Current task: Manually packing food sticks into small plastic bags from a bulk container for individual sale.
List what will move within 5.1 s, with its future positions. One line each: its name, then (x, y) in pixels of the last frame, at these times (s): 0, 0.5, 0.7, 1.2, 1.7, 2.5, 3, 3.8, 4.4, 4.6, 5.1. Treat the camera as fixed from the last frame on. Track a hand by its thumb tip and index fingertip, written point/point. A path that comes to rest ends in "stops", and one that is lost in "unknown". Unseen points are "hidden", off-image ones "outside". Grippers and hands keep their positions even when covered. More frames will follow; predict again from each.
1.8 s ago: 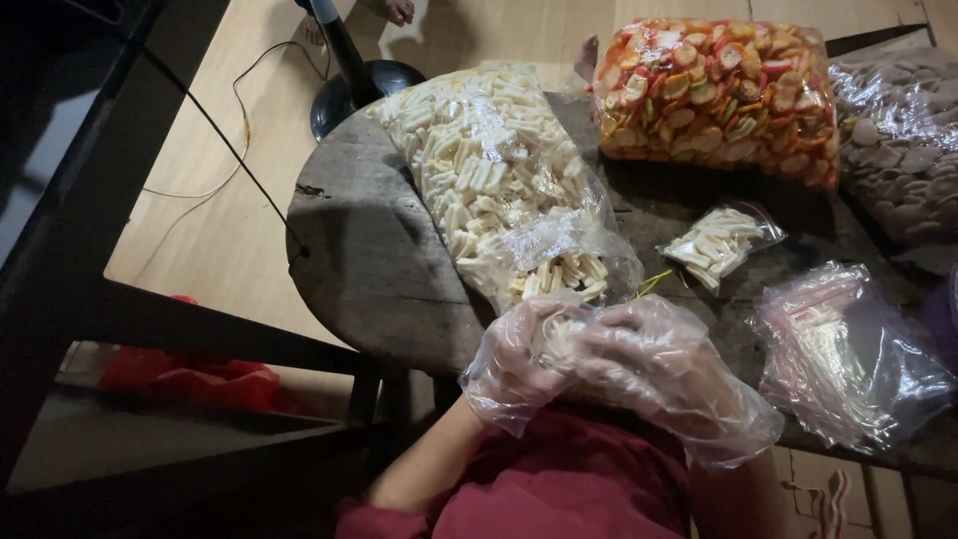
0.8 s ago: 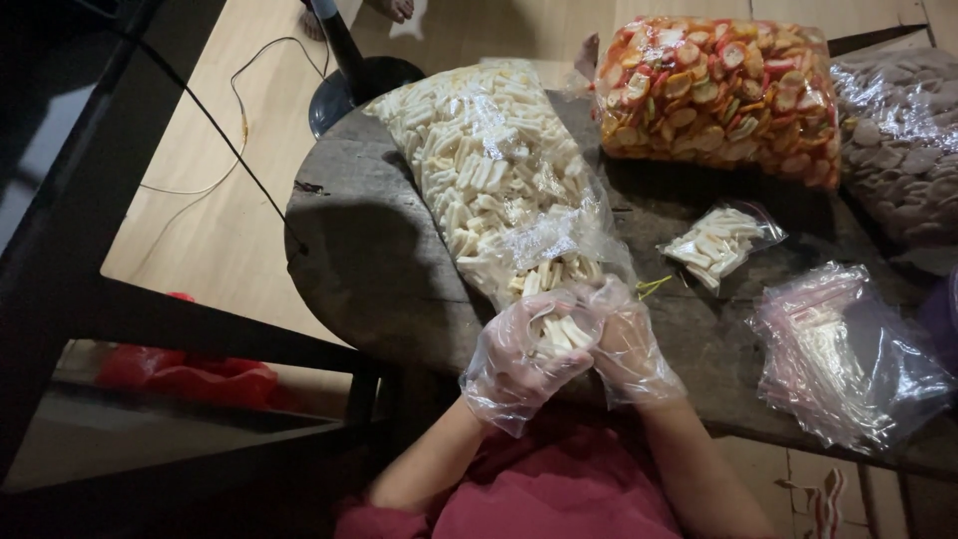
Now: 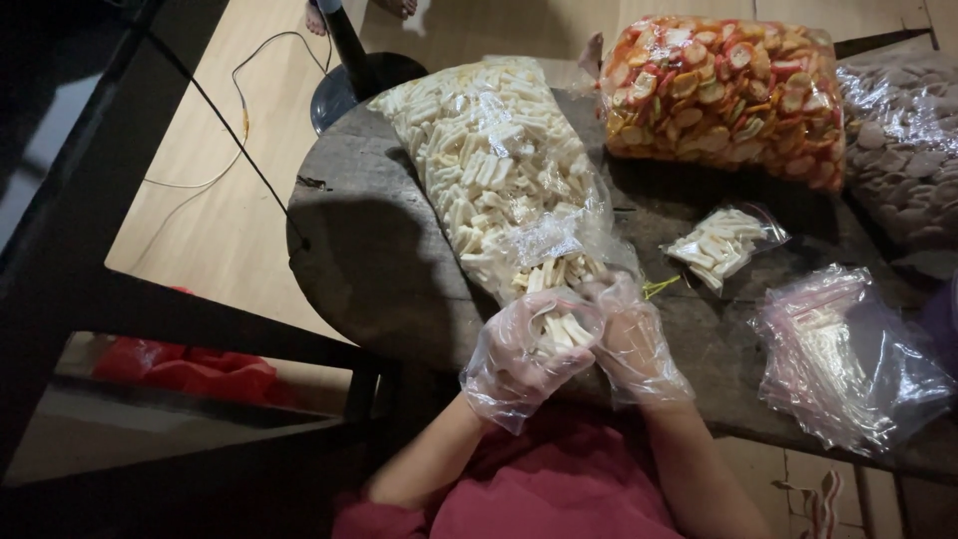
small clear bag of white food sticks: hidden hidden hidden hidden (569, 336) (558, 340) (558, 334) (551, 328) (551, 329) (552, 329) (558, 334)
right hand: (562, 327)/(586, 299) (569, 302)/(591, 283) (583, 318)/(581, 290) (622, 281)/(652, 263) (586, 321)/(593, 312) (591, 355)/(573, 329) (590, 361)/(577, 332) (583, 310)/(575, 282) (546, 339)/(556, 296) (550, 350)/(549, 310) (572, 304)/(579, 279)

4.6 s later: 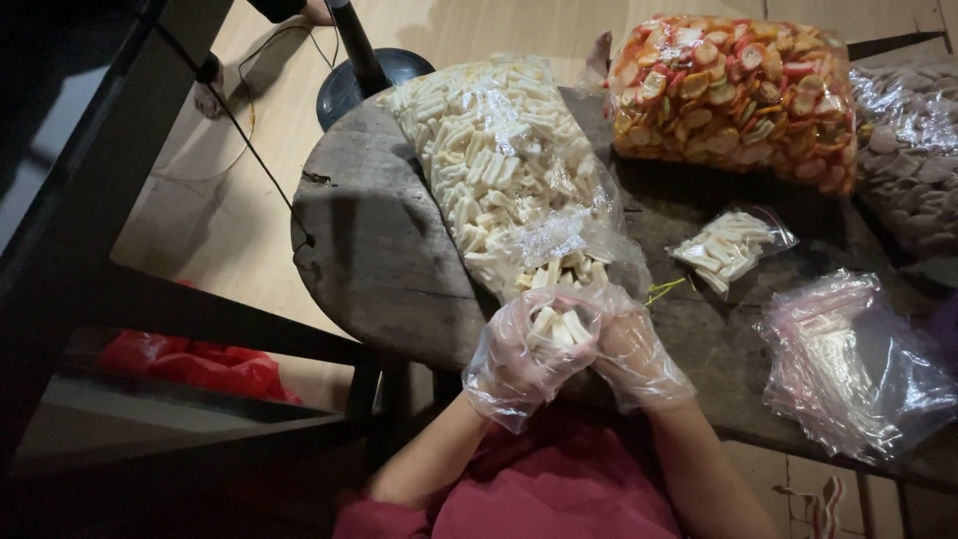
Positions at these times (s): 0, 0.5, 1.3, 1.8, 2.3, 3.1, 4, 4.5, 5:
left hand: (596, 346)/(585, 302) (594, 351)/(581, 305) (597, 348)/(586, 298) (599, 353)/(584, 310) (600, 349)/(593, 305) (555, 319)/(540, 315) (587, 346)/(533, 305) (578, 328)/(491, 308) (576, 324)/(516, 283)
right hand: (555, 350)/(554, 309) (578, 304)/(585, 280) (587, 345)/(581, 321) (581, 347)/(580, 329) (637, 389)/(630, 360) (604, 298)/(606, 281) (552, 345)/(554, 302) (557, 339)/(553, 303) (568, 328)/(565, 310)

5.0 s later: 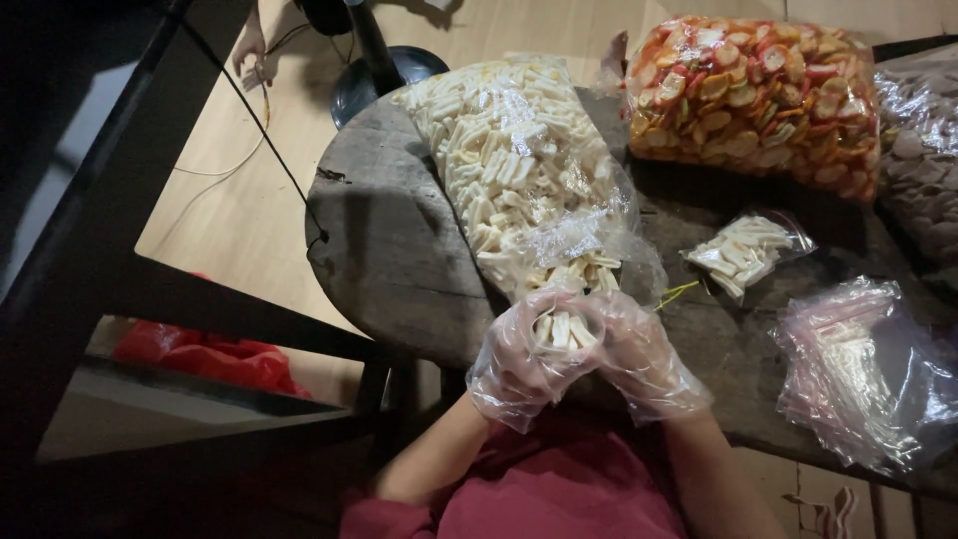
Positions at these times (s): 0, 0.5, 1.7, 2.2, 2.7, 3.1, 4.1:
small clear bag of white food sticks: (563, 332) (564, 331) (573, 333) (581, 336) (585, 342) (580, 330) (570, 331)
left hand: (590, 326)/(530, 283) (595, 332)/(563, 285) (609, 352)/(576, 307) (599, 331)/(606, 313) (605, 322)/(612, 312) (623, 359)/(594, 296) (619, 336)/(580, 294)
right hand: (580, 330)/(577, 311) (590, 308)/(594, 294) (593, 370)/(580, 332) (601, 355)/(595, 342) (603, 314)/(550, 348) (635, 287)/(706, 294) (555, 339)/(554, 302)

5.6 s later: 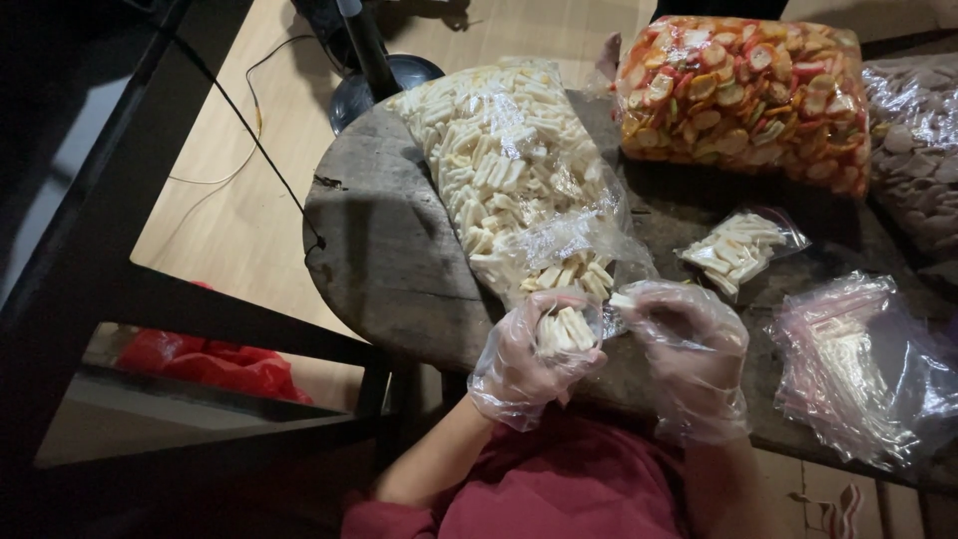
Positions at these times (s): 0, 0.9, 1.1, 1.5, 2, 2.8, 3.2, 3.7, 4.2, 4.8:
small clear bag of white food sticks: (566, 332) (577, 337) (577, 340) (583, 344) (585, 346) (595, 338) (596, 312) (613, 306) (613, 298) (607, 318)
white food stick: (623, 301) (580, 324) hidden hidden hidden hidden hidden hidden hidden hidden
left hand: (608, 341)/(577, 303) (602, 354)/(594, 303) (603, 367)/(600, 311) (614, 386)/(603, 316) (621, 377)/(613, 315) (605, 386)/(624, 309) (608, 307)/(617, 291) (621, 352)/(614, 295) (628, 346)/(614, 285) (611, 292)/(608, 285)
right hand: (612, 310)/(635, 301) (487, 273)/(465, 257) (595, 378)/(585, 358) (587, 386)/(585, 361) (506, 328)/(506, 314) (768, 414)/(681, 344) (730, 361)/(685, 328) (848, 357)/(786, 371) (687, 243)/(748, 243) (710, 258)/(739, 238)

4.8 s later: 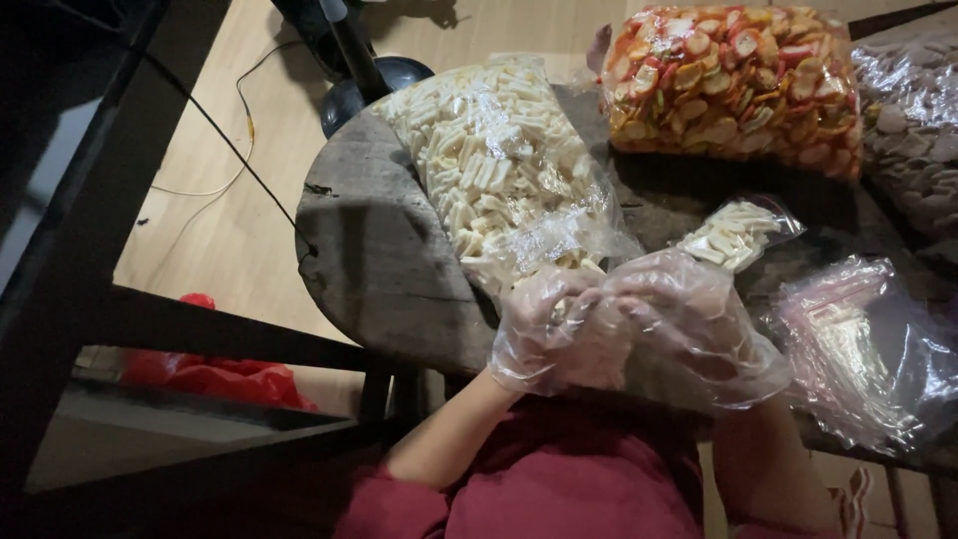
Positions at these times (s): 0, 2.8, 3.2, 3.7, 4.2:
small clear bag of white food sticks: (596, 317) (632, 305) (642, 305) (722, 298) (695, 175)
left hand: (598, 292)/(596, 285) (633, 294)/(634, 263) (647, 269)/(644, 259) (694, 279)/(700, 260) (709, 306)/(705, 295)
right hand: (697, 253)/(724, 232) (703, 333)/(696, 274) (669, 293)/(683, 282) (773, 288)/(744, 277) (757, 136)/(745, 135)

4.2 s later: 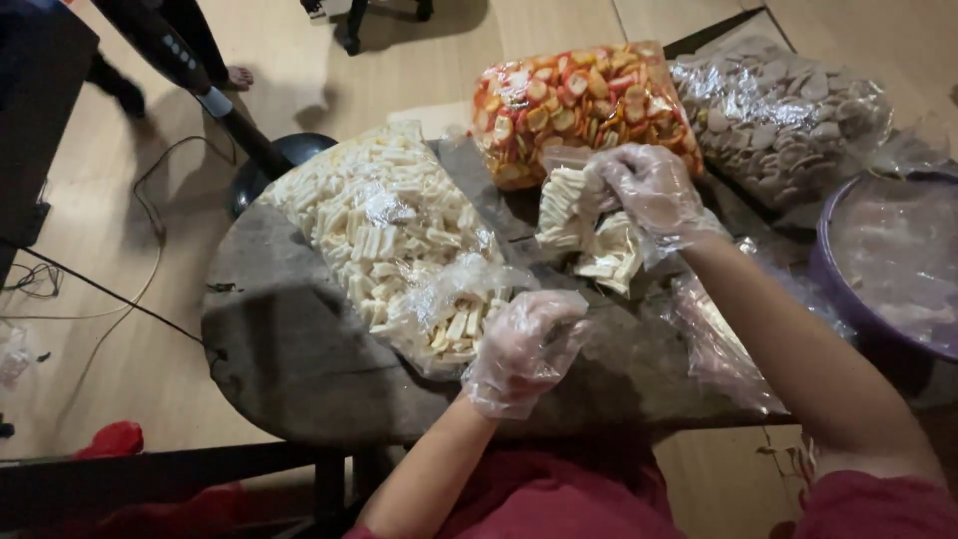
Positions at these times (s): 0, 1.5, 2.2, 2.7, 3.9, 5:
small clear bag of white food sticks: (614, 252) (618, 254) (631, 182) (630, 193) stops
large clear bag of white food sticks: (392, 243) (392, 243) (392, 243) (392, 243) (408, 236) (411, 236)
left hand: (590, 326)/(585, 316) (609, 343)/(619, 310) (603, 332)/(614, 304) (607, 333)/(612, 318) (415, 283)/(417, 237) (417, 297)/(396, 286)
right hand: (607, 160)/(598, 161) (649, 220)/(655, 224) (667, 175)/(665, 151) (648, 168)/(667, 135) (482, 231)/(474, 239) (498, 217)/(509, 235)

